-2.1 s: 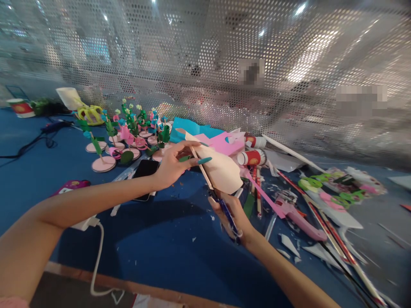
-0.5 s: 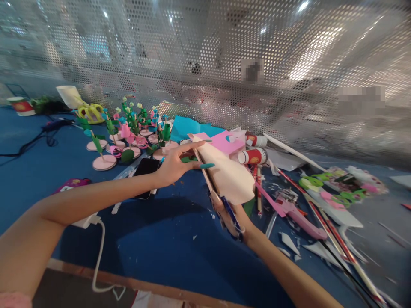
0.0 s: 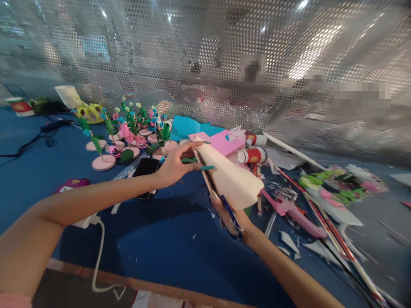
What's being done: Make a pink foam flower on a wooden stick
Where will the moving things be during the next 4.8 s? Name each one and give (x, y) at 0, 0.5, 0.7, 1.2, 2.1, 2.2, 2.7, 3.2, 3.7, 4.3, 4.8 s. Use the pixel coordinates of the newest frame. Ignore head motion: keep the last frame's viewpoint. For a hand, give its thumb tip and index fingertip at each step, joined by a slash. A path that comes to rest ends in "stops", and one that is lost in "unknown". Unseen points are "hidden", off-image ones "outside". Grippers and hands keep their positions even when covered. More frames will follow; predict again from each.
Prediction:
blue-handled scissors: (224, 208) (223, 208) (223, 208) (222, 207) (214, 216) stops
cream foam sheet: (231, 176) (234, 176) (232, 177) (231, 177) (212, 152) (204, 143) (213, 146) (211, 138) (215, 159) (214, 160) (211, 160)
foam-wrapped wooden stick: (204, 170) (203, 171) (202, 170) (202, 171) (177, 164) (176, 165) (170, 167) (167, 173) (187, 168) (193, 174) (189, 185)
pink hot glue gun: (295, 211) (295, 211) (295, 211) (295, 211) (295, 211) (295, 211) (295, 211) (295, 211) (295, 211) (295, 211) (293, 202)
left hand: (206, 166)/(204, 144) (205, 170)/(206, 152) (205, 168)/(206, 150) (205, 169)/(205, 151) (191, 150)/(193, 136) (191, 152)/(195, 135) (190, 156)/(198, 133) (187, 160)/(193, 135) (196, 150)/(197, 135) (200, 169)/(199, 164) (194, 186)/(197, 173)

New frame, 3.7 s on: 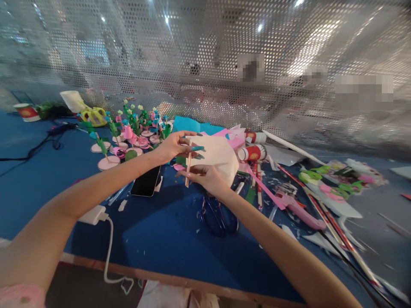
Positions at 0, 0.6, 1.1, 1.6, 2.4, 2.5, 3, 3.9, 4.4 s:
foam-wrapped wooden stick: (189, 166) (194, 171) (191, 183) (187, 181) (190, 183) stops
pink hot glue gun: (293, 206) (293, 206) (292, 197) (267, 163) (232, 186) (233, 186) (232, 187) (230, 191) (229, 192)
left hand: (197, 148)/(197, 134) (201, 166)/(200, 162) (196, 183)/(198, 171) (190, 181)/(194, 170) (191, 188)/(199, 171) (191, 191)/(199, 172) (190, 191)/(200, 170) stops
right hand: (182, 171)/(181, 175) (220, 186)/(222, 179) (290, 203)/(302, 196) (253, 165)/(254, 175) (224, 191)/(224, 198) (224, 191)/(224, 198) (223, 192)/(227, 202) (219, 197)/(224, 208) (220, 198)/(223, 208)

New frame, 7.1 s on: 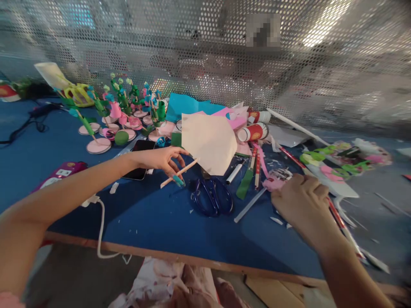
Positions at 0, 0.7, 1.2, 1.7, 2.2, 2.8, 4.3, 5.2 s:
foam-wrapped wooden stick: (179, 173) (170, 185) (172, 180) (175, 182) (176, 183) (175, 185) (173, 180) (176, 178)
left hand: (178, 179)/(191, 155) (165, 188)/(177, 163) (165, 196)/(169, 159) (164, 209)/(170, 168) (163, 214)/(171, 173) (163, 219)/(172, 177) (170, 216)/(174, 172) (176, 214)/(177, 172)

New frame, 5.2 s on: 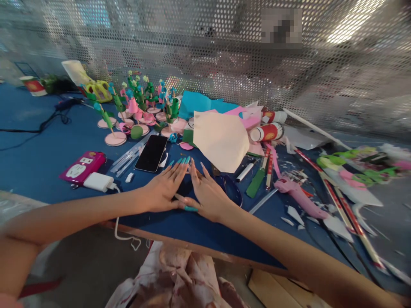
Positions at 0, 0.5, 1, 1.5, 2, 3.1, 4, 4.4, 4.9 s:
foam-wrapped wooden stick: (187, 172) (188, 169) (188, 168) (189, 169) (188, 166) (207, 152) (186, 147) (188, 153) (191, 156)
pink hot glue gun: (295, 192) (295, 192) (295, 192) (295, 192) (295, 192) (295, 192) (290, 186) (289, 159) (238, 163)
left hand: (186, 206)/(188, 167) (189, 206)/(188, 166) (192, 208)/(187, 165) (194, 209)/(190, 165) (183, 180)/(184, 152) (205, 157)/(201, 142) (189, 156)/(195, 151) (192, 160)/(190, 154) (194, 164)/(190, 155)
right hand: (177, 201)/(188, 162) (177, 197)/(188, 160) (175, 193)/(188, 157) (175, 193)/(189, 154) (221, 174)/(225, 140) (226, 159)/(226, 168) (281, 189)/(290, 190) (269, 162)/(277, 173) (225, 168)/(227, 177)

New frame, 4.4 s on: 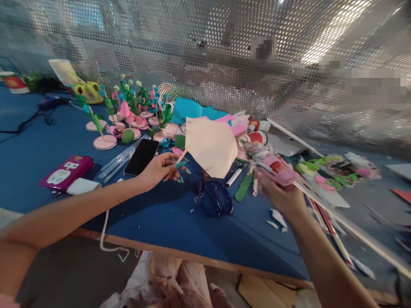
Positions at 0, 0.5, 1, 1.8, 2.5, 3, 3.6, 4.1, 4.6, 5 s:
foam-wrapped wooden stick: (180, 158) (183, 162) (183, 163) (181, 164) (180, 166) (182, 162) (173, 167) (176, 170) (175, 174) (175, 178)
pink hot glue gun: (273, 167) (228, 170) (228, 171) (219, 174) (218, 176) (260, 166) (265, 197) (274, 208) stops
left hand: (184, 166)/(182, 160) (186, 170)/(182, 161) (186, 172)/(182, 168) (184, 172)/(182, 166) (185, 173)/(182, 165) (180, 169)/(182, 164) (165, 167)/(173, 165) (165, 178)/(176, 173) (158, 182)/(175, 167) (167, 201)/(175, 174)
right hand: (255, 169)/(263, 179) (215, 174)/(217, 183) (212, 175)/(213, 183) (208, 180)/(210, 189) (208, 181)/(211, 191) (246, 171)/(251, 174) (268, 195)/(279, 176) (166, 190)/(177, 166) (164, 199)/(175, 168) (164, 207)/(176, 170)

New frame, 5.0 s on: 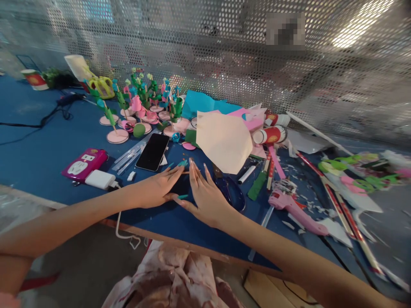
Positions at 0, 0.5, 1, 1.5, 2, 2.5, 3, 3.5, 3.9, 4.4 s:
foam-wrapped wooden stick: (186, 173) (184, 170) (184, 167) (185, 167) (186, 164) (187, 165) (188, 164) (188, 165) (189, 165) (193, 167)
left hand: (177, 195)/(185, 169) (182, 194)/(185, 165) (183, 188)/(182, 164) (186, 189)/(183, 163) (184, 185)/(182, 160) (186, 186)/(184, 160) (186, 187)/(185, 161) (186, 186)/(186, 161) (188, 187)/(187, 162) (187, 166)/(195, 156)
right hand: (175, 200)/(187, 164) (172, 196)/(187, 162) (174, 189)/(185, 155) (177, 190)/(186, 156) (178, 185)/(186, 154) (179, 186)/(186, 155) (179, 185)/(187, 156) (179, 183)/(188, 156) (184, 186)/(189, 157) (221, 155)/(230, 131)

